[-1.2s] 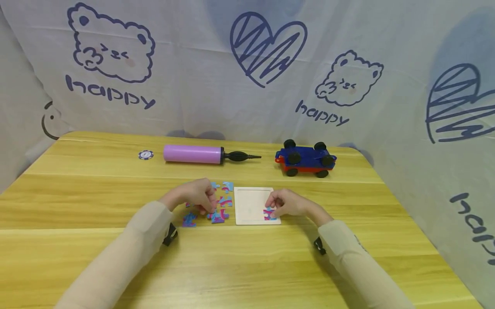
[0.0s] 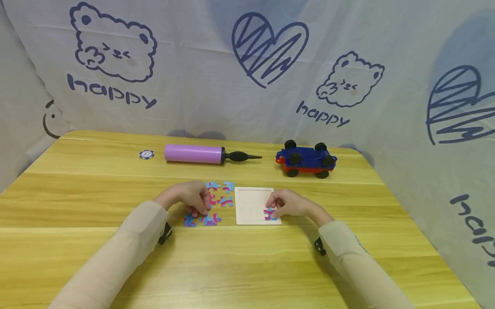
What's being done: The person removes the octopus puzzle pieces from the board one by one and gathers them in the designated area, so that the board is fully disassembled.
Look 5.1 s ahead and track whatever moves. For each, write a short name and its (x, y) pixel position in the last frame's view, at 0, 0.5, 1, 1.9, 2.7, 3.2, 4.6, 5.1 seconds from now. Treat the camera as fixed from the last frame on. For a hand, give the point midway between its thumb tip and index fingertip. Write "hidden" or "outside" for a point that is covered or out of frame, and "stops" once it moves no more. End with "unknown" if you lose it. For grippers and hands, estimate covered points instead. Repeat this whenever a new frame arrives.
left hand: (207, 208) (213, 207) (217, 207) (246, 206) (261, 206) stops

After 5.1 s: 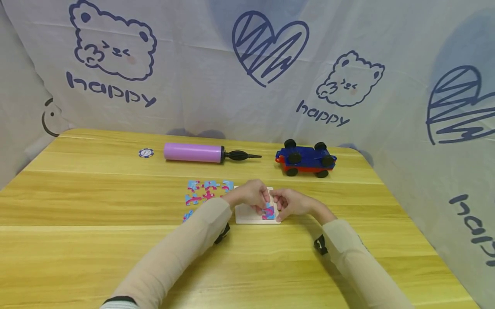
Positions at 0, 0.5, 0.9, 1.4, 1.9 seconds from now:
magenta and blue puzzle corner piece: (268, 212) (258, 210) (243, 210) (231, 212) (229, 217)
left hand: (263, 204) (254, 201) (240, 200) (230, 202) (228, 207)

